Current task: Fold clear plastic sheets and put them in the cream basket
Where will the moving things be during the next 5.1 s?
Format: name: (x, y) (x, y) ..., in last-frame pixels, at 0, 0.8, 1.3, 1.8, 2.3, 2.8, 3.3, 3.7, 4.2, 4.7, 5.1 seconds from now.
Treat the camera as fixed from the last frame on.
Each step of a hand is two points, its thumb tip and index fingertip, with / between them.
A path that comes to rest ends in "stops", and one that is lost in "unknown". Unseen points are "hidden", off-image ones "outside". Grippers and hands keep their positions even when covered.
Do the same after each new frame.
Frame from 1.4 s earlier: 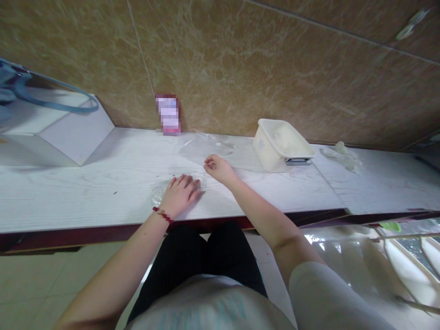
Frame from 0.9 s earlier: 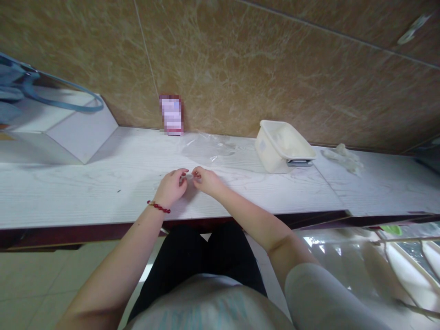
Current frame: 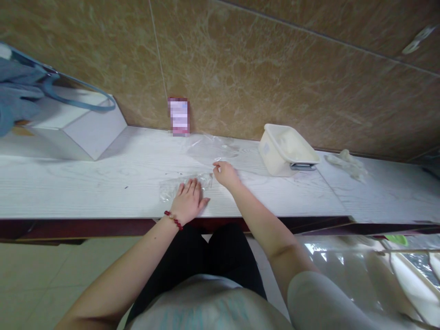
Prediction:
clear plastic sheet: (184, 185) (181, 185) (185, 181) (176, 184) (172, 183) (173, 189) (172, 190) (172, 190) (169, 189) (178, 192) (177, 192)
left hand: (207, 198)/(200, 184) (201, 193)/(197, 181) (191, 172)/(194, 175) (180, 176)/(184, 176) (168, 178)/(173, 175) (170, 182)/(168, 183) (170, 185)/(166, 185) (167, 186)/(162, 176) (165, 182)/(166, 177) (172, 195)/(179, 183) (173, 194)/(180, 184)
right hand: (213, 172)/(208, 167) (200, 174)/(201, 173) (195, 173)/(195, 172) (183, 169)/(180, 173) (183, 174)/(181, 171) (176, 185)/(177, 182) (178, 188)/(179, 183) (176, 188)/(178, 181) (175, 189)/(179, 180) (184, 189)/(182, 182) (178, 196)/(175, 186)

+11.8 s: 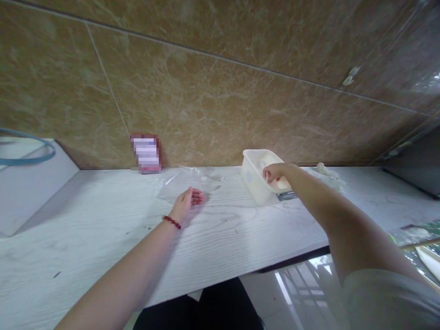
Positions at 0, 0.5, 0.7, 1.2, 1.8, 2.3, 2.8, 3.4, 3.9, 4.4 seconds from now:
left hand: (193, 186)/(201, 194) (199, 205)/(200, 208) (177, 203)/(179, 203) (184, 206)/(183, 197) (180, 202)/(177, 192) (181, 203)/(181, 201) (176, 193)/(177, 191) (180, 190)/(175, 184) (175, 189)/(176, 186) (175, 185)/(174, 183)
right hand: (269, 182)/(266, 177) (218, 173)/(218, 175) (205, 180)/(204, 181) (197, 205)/(195, 195) (200, 191)/(198, 192) (201, 189)/(199, 190) (207, 180)/(207, 181) (193, 191)/(197, 175) (201, 184)/(200, 184) (203, 183)/(204, 178)

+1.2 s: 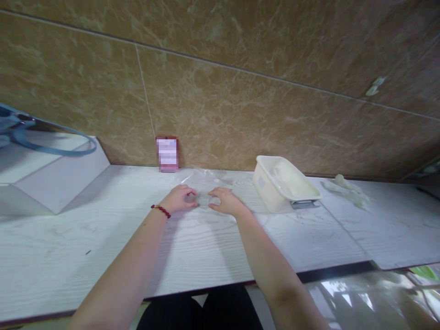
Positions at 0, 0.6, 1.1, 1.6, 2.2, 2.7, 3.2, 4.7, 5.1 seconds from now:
clear plastic sheet: (203, 186) (202, 186) (204, 187) (205, 184) (204, 186) (203, 185) (204, 185) (206, 187) (192, 181)
left hand: (198, 205)/(197, 197) (194, 201)/(192, 192) (195, 202)/(195, 201) (192, 192)/(192, 190) (195, 189)/(191, 183) (191, 188)/(191, 186) (192, 184)/(191, 183) (184, 180)/(182, 180) (164, 175)/(163, 173)
right hand: (210, 205)/(208, 196) (213, 193)/(211, 193) (214, 191)/(212, 192) (221, 183)/(220, 183) (208, 191)/(212, 176) (215, 186)/(214, 185) (217, 184)/(219, 180) (227, 179)/(232, 173) (220, 172)/(222, 171)

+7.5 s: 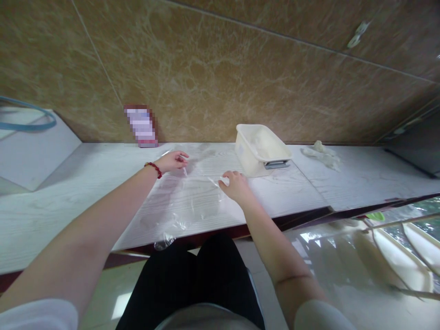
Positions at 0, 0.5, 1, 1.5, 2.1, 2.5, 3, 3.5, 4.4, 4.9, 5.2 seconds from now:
clear plastic sheet: (189, 200) (185, 200) (188, 200) (187, 195) (187, 194) (186, 195) (185, 188) (190, 190) (186, 187) stops
left hand: (189, 166)/(188, 159) (184, 162)/(182, 154) (180, 161)/(178, 157) (175, 161)/(177, 160) (182, 183)/(181, 180) (168, 180)/(167, 179) (167, 171)/(165, 170) (166, 189)/(164, 185) (156, 182)/(157, 181) (167, 159)/(168, 169) (172, 174)/(169, 173)
right hand: (219, 182)/(222, 177) (199, 179)/(199, 178) (209, 182)/(206, 179) (211, 177)/(211, 175) (209, 170)/(210, 169) (212, 171)/(211, 169) (214, 170)/(213, 169) (216, 167)/(214, 167) (216, 173)/(214, 171) stops

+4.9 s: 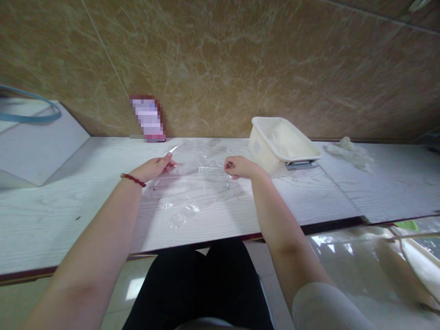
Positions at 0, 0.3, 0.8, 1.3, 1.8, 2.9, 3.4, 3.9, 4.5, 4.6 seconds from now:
clear plastic sheet: (195, 188) (195, 187) (194, 187) (195, 187) (196, 194) (193, 197) (195, 199) (197, 194) stops
left hand: (174, 156)/(176, 166) (181, 172)/(177, 171) (181, 168)/(179, 166) (176, 171)/(173, 168) (168, 197)/(169, 197) (163, 188)/(163, 178) (180, 209)/(179, 201) (190, 222)/(190, 216) stops
right hand: (228, 172)/(225, 171) (228, 173)/(225, 170) (228, 174)/(222, 169) (231, 179)/(229, 179) (232, 192)/(230, 194) (232, 193)/(230, 194) (229, 197)/(227, 199) (234, 189)/(230, 185) (229, 178)/(226, 177) (229, 177)/(226, 177)

